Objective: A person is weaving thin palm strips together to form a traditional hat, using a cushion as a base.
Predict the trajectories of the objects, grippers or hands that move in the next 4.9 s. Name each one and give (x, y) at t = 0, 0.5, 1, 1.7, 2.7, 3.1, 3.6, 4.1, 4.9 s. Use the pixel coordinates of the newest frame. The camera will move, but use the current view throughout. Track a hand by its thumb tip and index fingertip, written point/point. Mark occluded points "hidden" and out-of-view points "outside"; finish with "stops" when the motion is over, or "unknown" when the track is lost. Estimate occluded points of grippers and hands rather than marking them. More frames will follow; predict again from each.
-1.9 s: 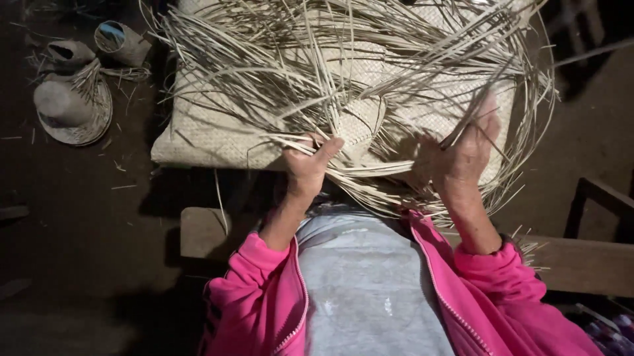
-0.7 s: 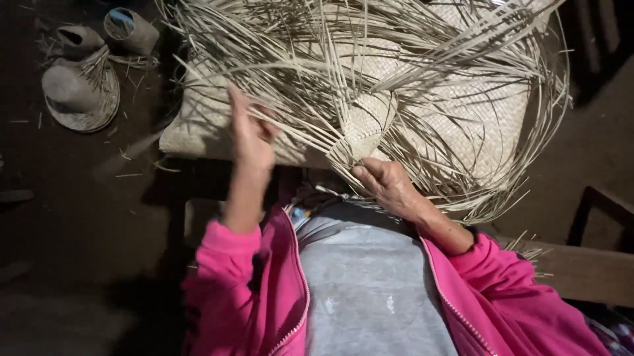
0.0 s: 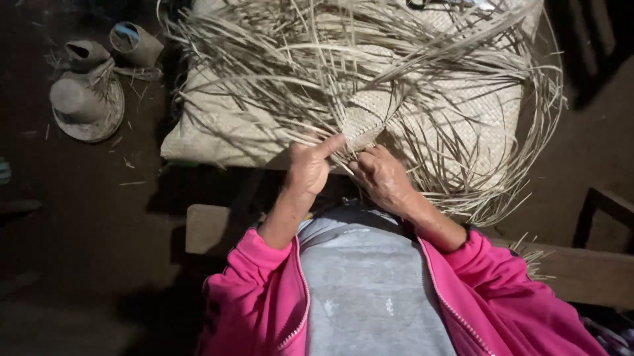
partly woven palm hat with loose strips: (367, 117) (370, 109) (372, 103) (370, 114) (367, 115) (368, 113) (364, 115) (368, 115) (367, 109)
left hand: (348, 129)/(334, 120) (338, 135)/(329, 129) (350, 140)/(341, 131) (348, 123)/(338, 129) (330, 153)/(316, 148) (333, 149)/(327, 150) (333, 149)/(331, 153) stops
right hand: (350, 167)/(366, 173) (347, 136)/(336, 131) (352, 144)/(348, 132) (359, 142)/(369, 136) (341, 157)/(355, 176) (338, 150)/(345, 169) (323, 165)/(334, 163) (348, 187)/(344, 155) (323, 156)/(320, 148)

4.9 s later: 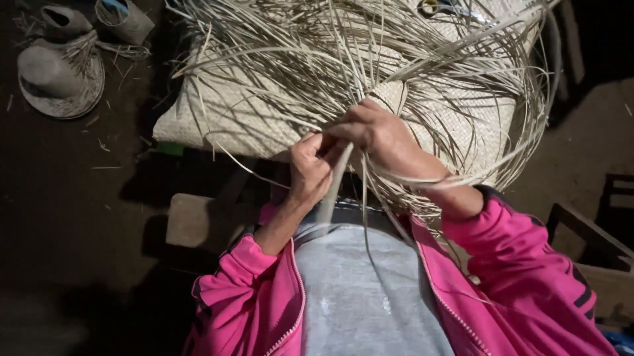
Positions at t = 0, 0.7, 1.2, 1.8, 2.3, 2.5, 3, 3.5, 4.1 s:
left hand: (345, 143)/(341, 149) (317, 159)/(315, 164) (339, 135)/(339, 138) (336, 139)/(338, 137) (339, 145)/(340, 146) (342, 150)/(336, 145) (338, 142)/(340, 137) (341, 138)/(341, 136) (345, 139)/(347, 137)
right hand: (335, 147)/(333, 139) (345, 140)/(335, 131) (342, 151)/(341, 150) (340, 161)/(347, 152) (342, 148)/(342, 142) (335, 137)/(337, 134) (351, 153)/(347, 146) (348, 164)/(352, 156) (360, 152)/(352, 149)

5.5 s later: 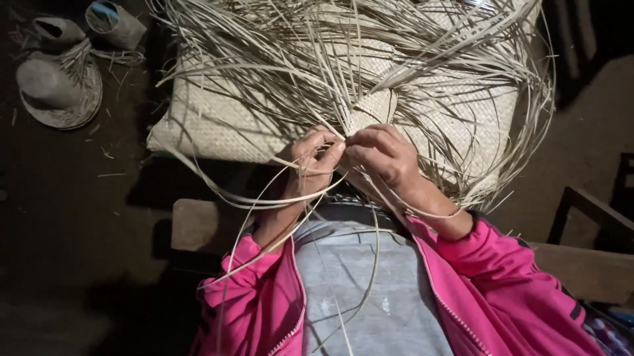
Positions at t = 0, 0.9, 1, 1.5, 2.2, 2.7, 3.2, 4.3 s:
partly woven palm hat with loose strips: (371, 113) (373, 108) (371, 108) (370, 113) (367, 117) (360, 121) (371, 111) (361, 113)
left hand: (343, 142)/(342, 140) (337, 145)/(336, 146) (337, 144)/(335, 147) (343, 136)/(341, 134) (342, 129)/(339, 133) (328, 122)/(326, 124) (341, 132)/(337, 137) (337, 119)/(325, 125)
right hand: (340, 165)/(346, 155) (337, 136)/(337, 130) (345, 137)/(347, 133) (349, 153)/(347, 155) (356, 161)/(355, 158) (354, 186)/(348, 185) (355, 138)/(346, 128) (395, 128)/(406, 118)

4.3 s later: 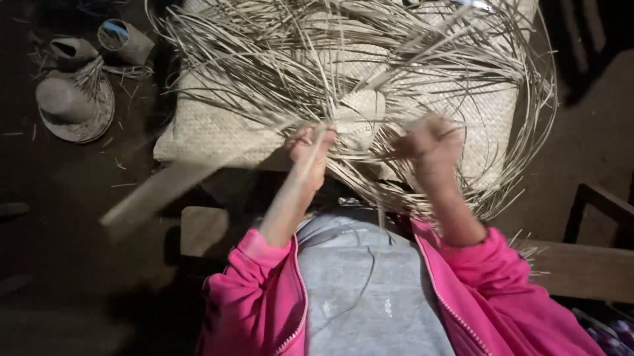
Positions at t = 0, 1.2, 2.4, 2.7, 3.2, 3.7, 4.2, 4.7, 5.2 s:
partly woven palm hat with loose strips: (359, 119) (361, 131) (371, 105) (371, 105) (370, 115) (371, 113) (368, 116) stops
left hand: (336, 125)/(324, 131) (242, 78)/(243, 93) (342, 128)/(338, 130) (333, 142)/(328, 146) (346, 127)/(336, 137) (316, 144)/(316, 158) (334, 154)/(316, 147) (333, 154)/(331, 150) (328, 150)/(330, 156)
right hand: (392, 132)/(403, 121) (350, 180)/(365, 193) (345, 132)/(333, 127) (341, 140)/(340, 132) (297, 220)/(284, 207) (340, 152)/(353, 170) (340, 154)/(350, 172) (343, 153)/(350, 170) (337, 176)/(352, 183)

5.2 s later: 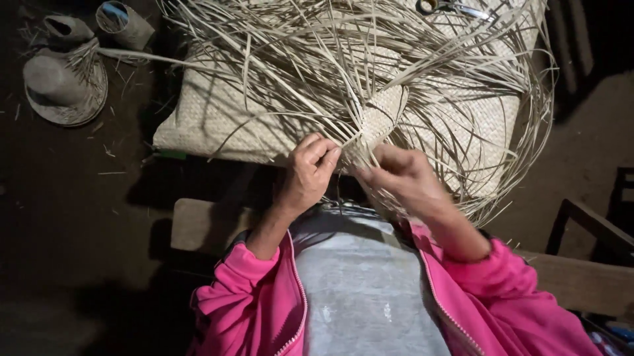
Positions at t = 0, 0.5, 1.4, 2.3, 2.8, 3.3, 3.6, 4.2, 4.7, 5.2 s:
left hand: (337, 147)/(339, 153) (329, 153)/(331, 156) (329, 146)/(335, 146) (338, 147)/(340, 141) (342, 144)/(345, 146) (341, 141)/(345, 149) (347, 141)/(349, 143) (341, 146)/(342, 153) (349, 141)/(352, 141) (342, 141)/(348, 142)
right hand: (348, 172)/(363, 180) (343, 142)/(341, 143) (343, 151)/(342, 151) (350, 146)/(349, 138) (347, 163)/(351, 153) (347, 143)/(349, 141) (354, 162)/(353, 152) (349, 141)/(348, 138) (361, 147)/(360, 145) (355, 138)/(350, 139)

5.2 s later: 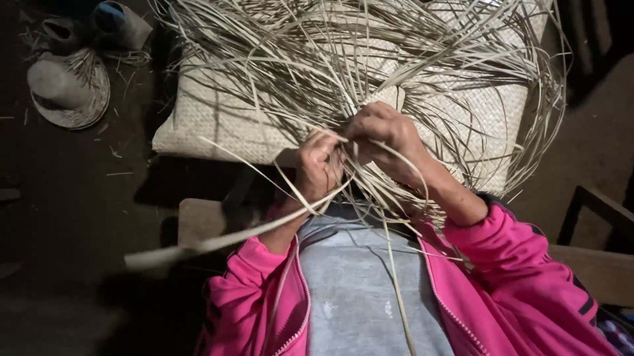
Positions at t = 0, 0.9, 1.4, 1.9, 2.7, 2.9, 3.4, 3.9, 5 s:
left hand: (339, 141)/(346, 141) (353, 143)/(352, 146) (351, 144)/(342, 144) (349, 137)/(352, 135) (348, 134)/(346, 130) (344, 127)/(343, 126) (347, 124)/(344, 128) (360, 123)/(358, 131) (313, 85)/(316, 82)
right hand: (352, 138)/(347, 138) (355, 146)/(353, 138) (356, 132)/(355, 129) (359, 160)/(357, 151) (350, 135)/(350, 130) (363, 166)/(361, 151) (405, 127)/(404, 126) (469, 125)/(463, 129) (385, 180)/(390, 183)

